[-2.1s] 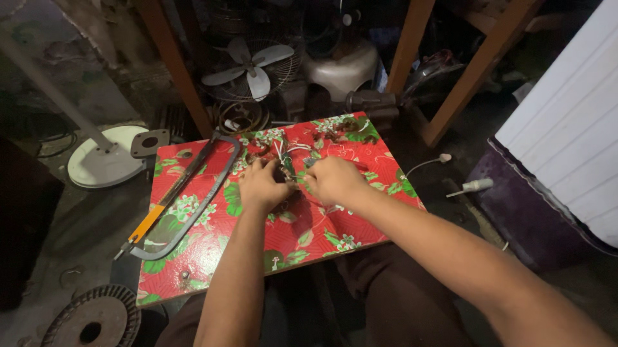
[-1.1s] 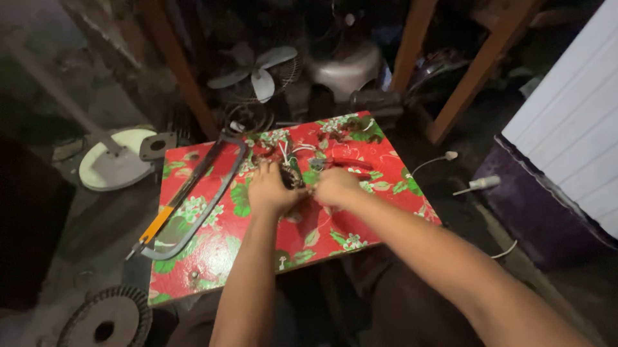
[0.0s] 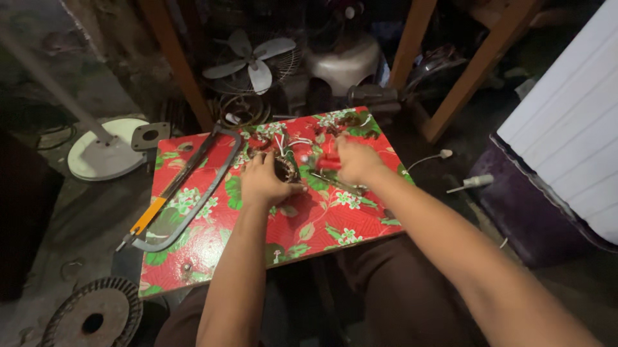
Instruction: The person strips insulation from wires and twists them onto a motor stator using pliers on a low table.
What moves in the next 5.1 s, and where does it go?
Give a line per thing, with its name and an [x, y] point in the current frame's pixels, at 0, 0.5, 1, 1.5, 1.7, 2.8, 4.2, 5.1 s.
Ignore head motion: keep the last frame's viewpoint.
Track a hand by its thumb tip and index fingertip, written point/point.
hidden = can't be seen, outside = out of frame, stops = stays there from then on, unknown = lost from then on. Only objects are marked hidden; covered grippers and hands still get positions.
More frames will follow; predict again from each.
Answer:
red-handled pliers: [327, 161] [317, 156] [324, 141] [330, 117] [317, 168] [318, 172] [320, 168] [328, 153]
right hand: [345, 171]/[342, 142] [340, 170]/[334, 154] [333, 158]/[330, 134] [332, 146]/[338, 116] [351, 179]/[339, 154] [343, 190]/[338, 166] [356, 172]/[352, 157] [355, 167]/[349, 154]

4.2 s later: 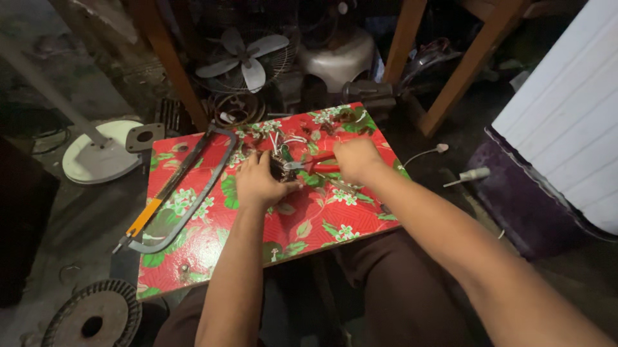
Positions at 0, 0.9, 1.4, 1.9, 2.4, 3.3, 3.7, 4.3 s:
red-handled pliers: [313, 165] [319, 152] [333, 122] [320, 145] [343, 128] [315, 161] [315, 158] [310, 160]
left hand: [299, 186]/[267, 151] [301, 188]/[268, 152] [300, 189]/[268, 152] [299, 187]/[268, 152] [299, 187]/[268, 153] [295, 198]/[276, 154] stops
right hand: [351, 169]/[347, 154] [349, 164]/[343, 151] [339, 148]/[338, 134] [332, 171]/[340, 161] [325, 147]/[334, 122] [333, 162]/[329, 149] [331, 165]/[325, 148] [324, 163]/[321, 147]

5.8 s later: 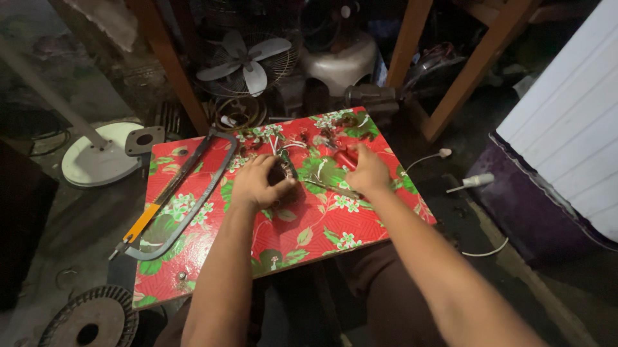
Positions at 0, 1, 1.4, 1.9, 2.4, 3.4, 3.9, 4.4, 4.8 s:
red-handled pliers: [342, 152] [338, 162] stops
motor stator with copper windings and white leads: [278, 175] [278, 188] stops
left hand: [293, 183]/[277, 158] [280, 175]/[289, 173] [284, 176]/[293, 173] [275, 167]/[280, 161] [280, 174]/[275, 171] [279, 177]/[279, 174] [283, 177]/[278, 175] [286, 177]/[277, 175] [275, 175]/[274, 172]
right hand: [348, 172]/[354, 147] [337, 170]/[349, 156] [337, 170]/[350, 157] [337, 171]/[348, 156] [337, 169]/[349, 157] [339, 170]/[339, 162] stops

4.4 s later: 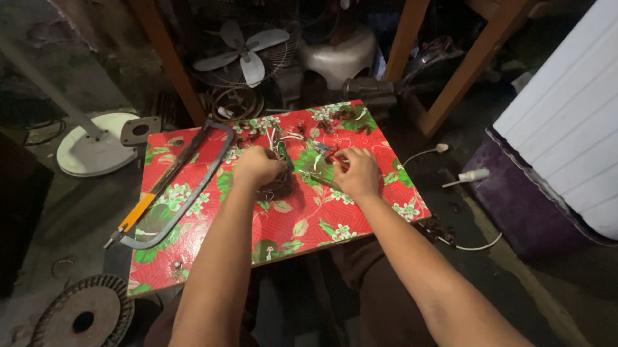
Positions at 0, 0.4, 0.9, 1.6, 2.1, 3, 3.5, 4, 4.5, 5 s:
red-handled pliers: [333, 155] [333, 155] [333, 155] [332, 156] [332, 154] [332, 153] [335, 144] [323, 147] [319, 171] [319, 168]
motor stator with copper windings and white leads: [273, 177] [273, 177] [267, 174] [266, 176] [272, 177] [275, 173] [277, 168] [278, 169] [275, 166] [275, 164]
left hand: [283, 167]/[274, 165] [272, 165]/[271, 161] [250, 142]/[251, 136] [254, 160]/[262, 149] [278, 150]/[254, 148] [270, 193]/[281, 147] [285, 197]/[278, 143] [288, 193]/[273, 141] [290, 188]/[269, 139] [290, 185]/[269, 139]
right hand: [337, 163]/[338, 156] [338, 162]/[338, 156] [340, 164]/[343, 155] [337, 165]/[342, 159] [337, 165]/[342, 159] [333, 167]/[341, 158] [336, 151]/[346, 152] [343, 169]/[332, 151] [345, 194]/[331, 166] [346, 193]/[332, 164]

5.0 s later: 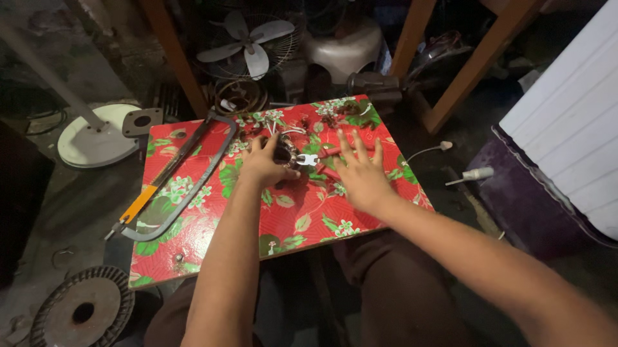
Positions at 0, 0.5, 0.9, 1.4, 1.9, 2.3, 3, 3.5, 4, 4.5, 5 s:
red-handled pliers: [325, 162] [313, 148] [306, 154] [311, 148] [324, 169] [337, 153] [343, 155] [341, 157] [348, 160] [353, 153] [353, 153]
thin metal screwdriver: [335, 177] [335, 177] [335, 177] [335, 177] [335, 177] [335, 177] [335, 177] [335, 177] [335, 177] [331, 156] [318, 154]
right hand: [353, 188]/[339, 159] [340, 153]/[324, 136] [339, 160]/[318, 146] [342, 153]/[322, 136] [347, 177]/[349, 168] [362, 168]/[359, 157] [357, 183]/[358, 170] [356, 184]/[350, 161] [354, 180]/[348, 159] [334, 162]/[337, 165] [318, 165]/[327, 166]

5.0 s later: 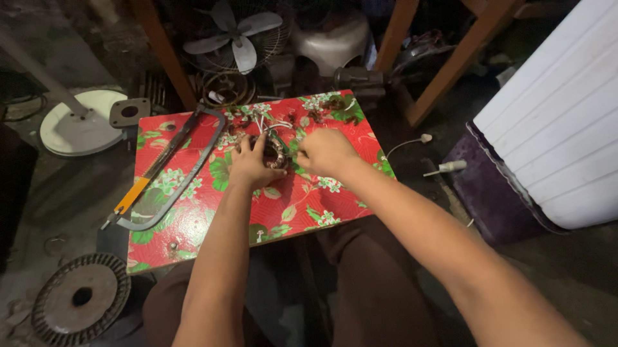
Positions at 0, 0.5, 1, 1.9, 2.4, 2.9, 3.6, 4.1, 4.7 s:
motor stator with copper windings and white leads: [272, 154] [272, 152] [273, 151] [273, 149] [271, 149] [266, 146] stops
thin metal screwdriver: [296, 150] hidden hidden hidden [310, 160] [304, 165] [306, 164] [302, 160] [298, 152]
left hand: [285, 177]/[262, 132] [286, 176]/[263, 131] [286, 175]/[262, 130] [288, 172]/[262, 129] [286, 165]/[254, 129] [276, 163]/[265, 155] [281, 163]/[273, 152] [282, 159]/[272, 151] [282, 157]/[270, 155]
right hand: [302, 159]/[310, 159] [300, 143]/[298, 139] [303, 154]/[308, 151] [304, 156]/[312, 163] [312, 165]/[310, 161] [306, 167]/[309, 161] [306, 167]/[308, 160] [305, 163]/[305, 158] [299, 152]/[302, 151]

